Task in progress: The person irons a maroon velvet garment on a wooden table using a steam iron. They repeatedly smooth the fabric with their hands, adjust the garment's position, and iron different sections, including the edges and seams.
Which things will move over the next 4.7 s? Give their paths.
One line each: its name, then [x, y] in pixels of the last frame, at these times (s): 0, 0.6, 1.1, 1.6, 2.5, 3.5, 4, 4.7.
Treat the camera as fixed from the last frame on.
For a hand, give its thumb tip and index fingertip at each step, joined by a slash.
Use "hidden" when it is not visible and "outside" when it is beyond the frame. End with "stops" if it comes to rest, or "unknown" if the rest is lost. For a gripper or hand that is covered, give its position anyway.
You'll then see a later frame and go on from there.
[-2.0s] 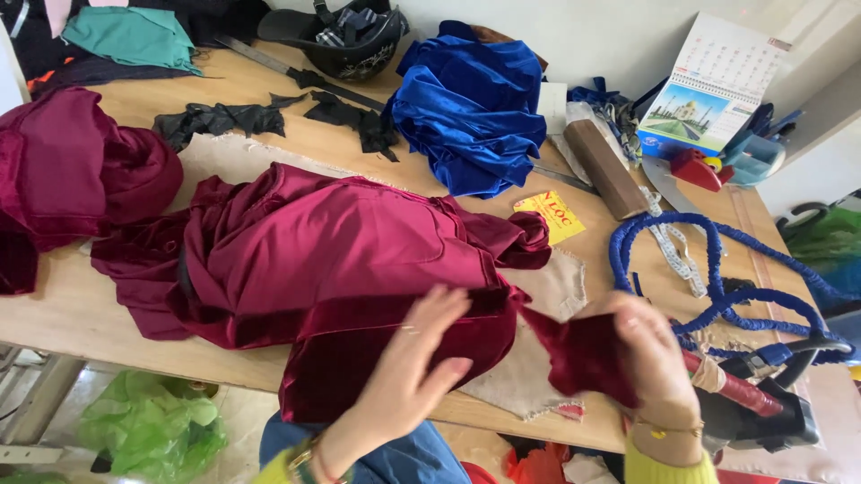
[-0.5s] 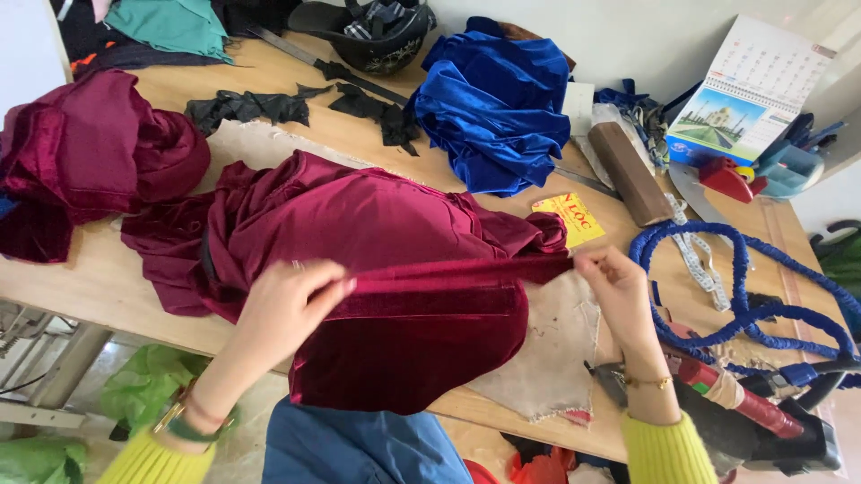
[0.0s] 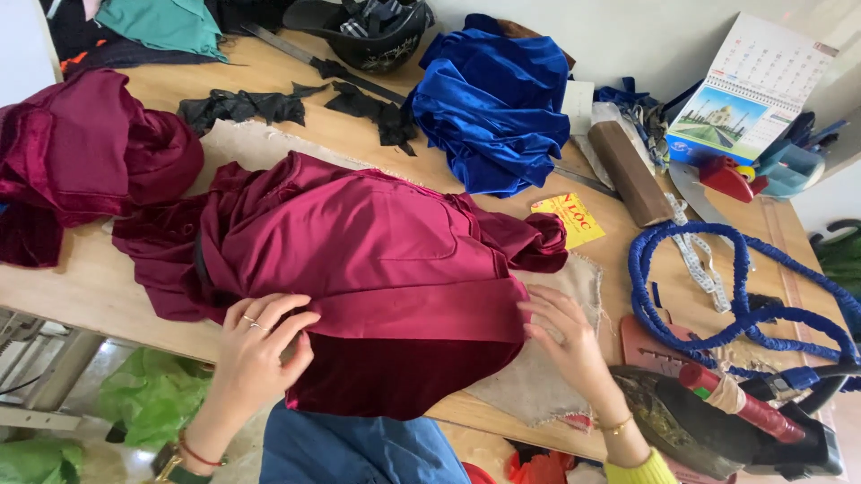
maroon fabric strip: [417, 313] [424, 312] [297, 321] stops
steam iron with red handle: [720, 419] [720, 419] [720, 419] [645, 431] [400, 321] [387, 331] [390, 341] [434, 348]
left hand: [302, 331]/[314, 318] [424, 359]/[421, 302] [372, 350]/[362, 296] [321, 354]/[304, 308] [323, 362]/[307, 313] [292, 366]/[274, 318] [274, 366]/[264, 322] [287, 361]/[282, 322]
right hand: [526, 327]/[518, 306] [456, 360]/[458, 296] [685, 398]/[715, 351] [659, 391]/[681, 360] [397, 317]/[446, 299] [391, 335]/[429, 283] [416, 323]/[452, 292] [437, 321]/[468, 286]

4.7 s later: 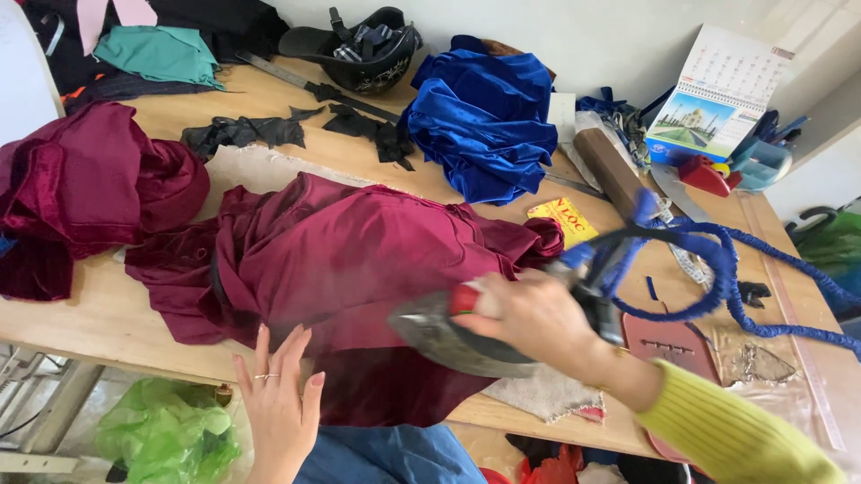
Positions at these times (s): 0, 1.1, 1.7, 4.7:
maroon fabric strip: [366, 328] [366, 328] [453, 309] [588, 289]
steam iron with red handle: [498, 331] [657, 372] [711, 399] [744, 409]
wooden block: [612, 172] [612, 172] [612, 172] [445, 300]
left hand: [318, 373]/[308, 335] [321, 351]/[324, 319] [341, 321]/[345, 303] [337, 470]/[320, 444]
right hand: [460, 323]/[485, 288] [667, 335]/[661, 328] [712, 346]/[711, 336] [495, 338]/[487, 273]

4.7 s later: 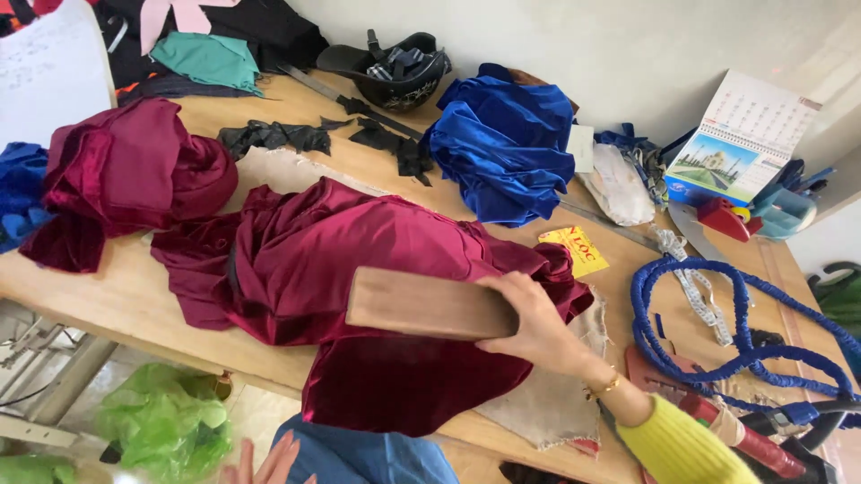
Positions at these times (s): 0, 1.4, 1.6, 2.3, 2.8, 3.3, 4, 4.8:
maroon velvet garment: [352, 262] [352, 262] [352, 262] [366, 282] [371, 284] [380, 282] [388, 277] [387, 284]
wooden block: [433, 304] [563, 221] [592, 255] [609, 269] stops
left hand: [313, 466]/[300, 439] [309, 435]/[299, 411] [287, 407]/[266, 385] [266, 317]/[264, 306] [254, 325]/[258, 316] [263, 273]/[259, 260] [207, 235]/[217, 231] [230, 265]/[229, 264]
right hand: [479, 347]/[477, 282] [559, 269]/[599, 245] [579, 281]/[624, 277] [526, 323]/[522, 301] [528, 318]/[517, 306] [515, 269]/[509, 265] [557, 237]/[548, 240] [557, 262]/[551, 262]

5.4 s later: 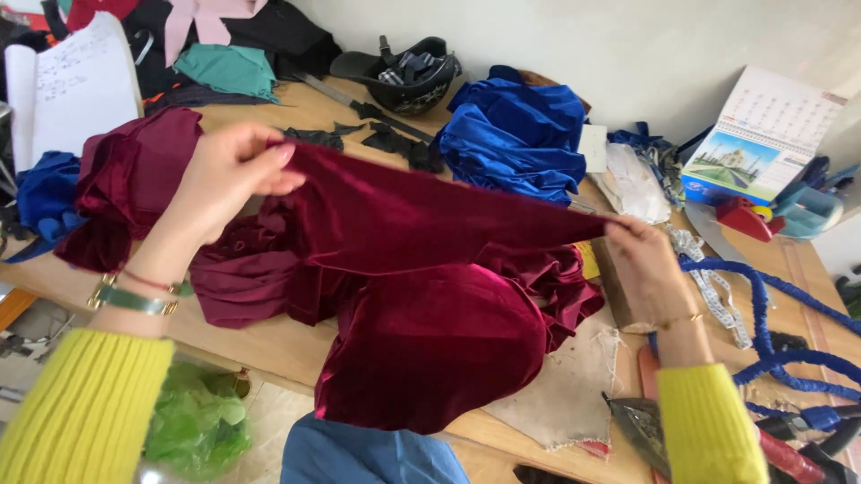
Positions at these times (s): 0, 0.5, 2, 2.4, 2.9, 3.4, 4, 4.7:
maroon velvet garment: [404, 262] [414, 286] [418, 294] [418, 293] [413, 292] [409, 292] [421, 297] [414, 291]
left hand: [289, 150]/[289, 141] [370, 299]/[376, 282] [333, 336]/[328, 323] [351, 305]/[357, 300] [349, 312]/[351, 290] [337, 323]/[316, 295] [432, 295]/[431, 277] [408, 274]/[401, 277]
right hand: [607, 227]/[608, 215] [689, 240]/[699, 234] [578, 340]/[571, 331] [583, 321]/[572, 325] [582, 315]/[575, 318] [582, 333]/[564, 331] [506, 276]/[500, 270] [516, 271]/[515, 269]

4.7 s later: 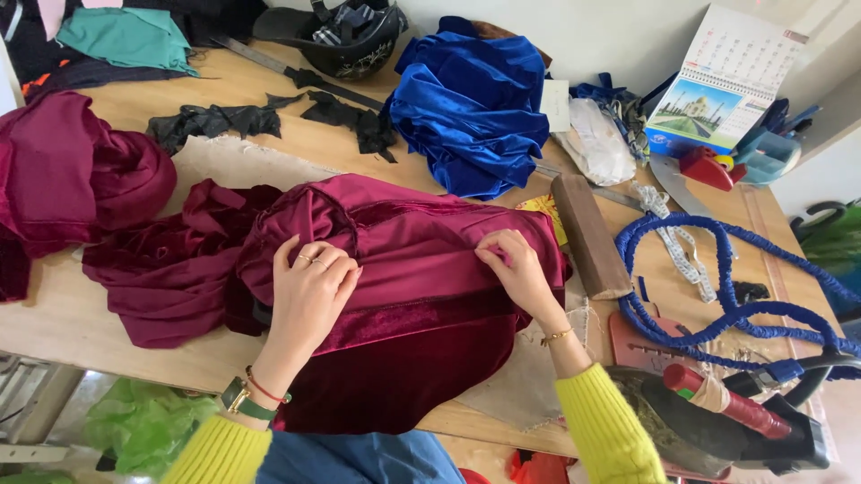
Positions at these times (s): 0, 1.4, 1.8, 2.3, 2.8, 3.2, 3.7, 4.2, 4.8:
maroon fabric strip: hidden hidden hidden [623, 237] [574, 398] [450, 427] [416, 415] [424, 392] [440, 451]
left hand: [359, 270]/[352, 274] [411, 371]/[401, 312] [438, 373]/[425, 314] [468, 364]/[456, 313] [500, 440]/[479, 360] [439, 448]/[444, 446] [300, 383]/[313, 390] [372, 386]/[348, 353] [372, 471]/[354, 468]
right hand: [479, 253]/[477, 251] [575, 268]/[579, 258] [576, 260]/[582, 258] [666, 240]/[661, 238] [602, 446]/[602, 448] [504, 395]/[499, 404] [492, 407]/[489, 383] [495, 372]/[492, 372] [528, 450]/[508, 417]

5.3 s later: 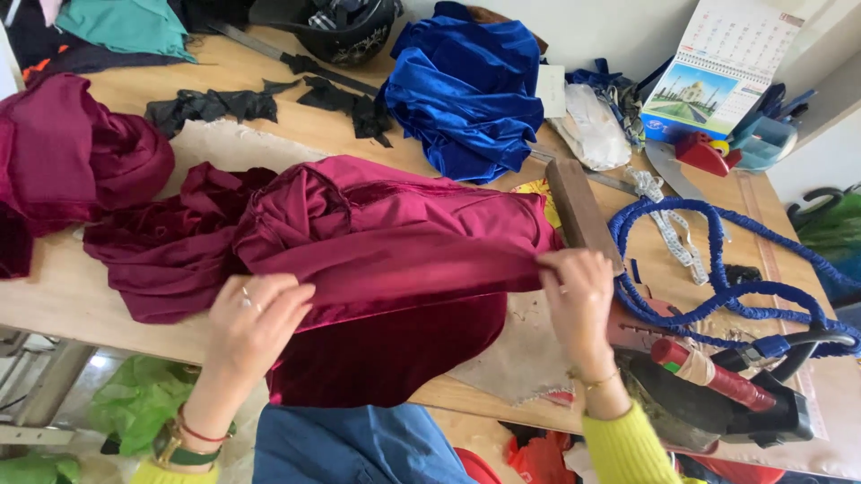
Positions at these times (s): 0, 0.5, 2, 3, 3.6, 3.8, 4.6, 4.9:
maroon fabric strip: [424, 269] [396, 287] [223, 307] stops
steam iron with red handle: [700, 393] [700, 393] [700, 393] [455, 309] [422, 313] [484, 306] [369, 325] [446, 313]
left hand: [309, 303]/[311, 294] [283, 325]/[297, 325] [372, 344]/[346, 292] [301, 362]/[273, 316] [265, 348]/[266, 318] [264, 347]/[267, 316] [237, 340]/[244, 315] [238, 340]/[243, 315]
right hand: [540, 273]/[535, 264] [521, 310]/[507, 295] [647, 367]/[687, 315] [429, 310]/[468, 281] [392, 315]/[431, 287] [458, 308]/[493, 281] [329, 339]/[369, 288] [416, 314]/[443, 275]

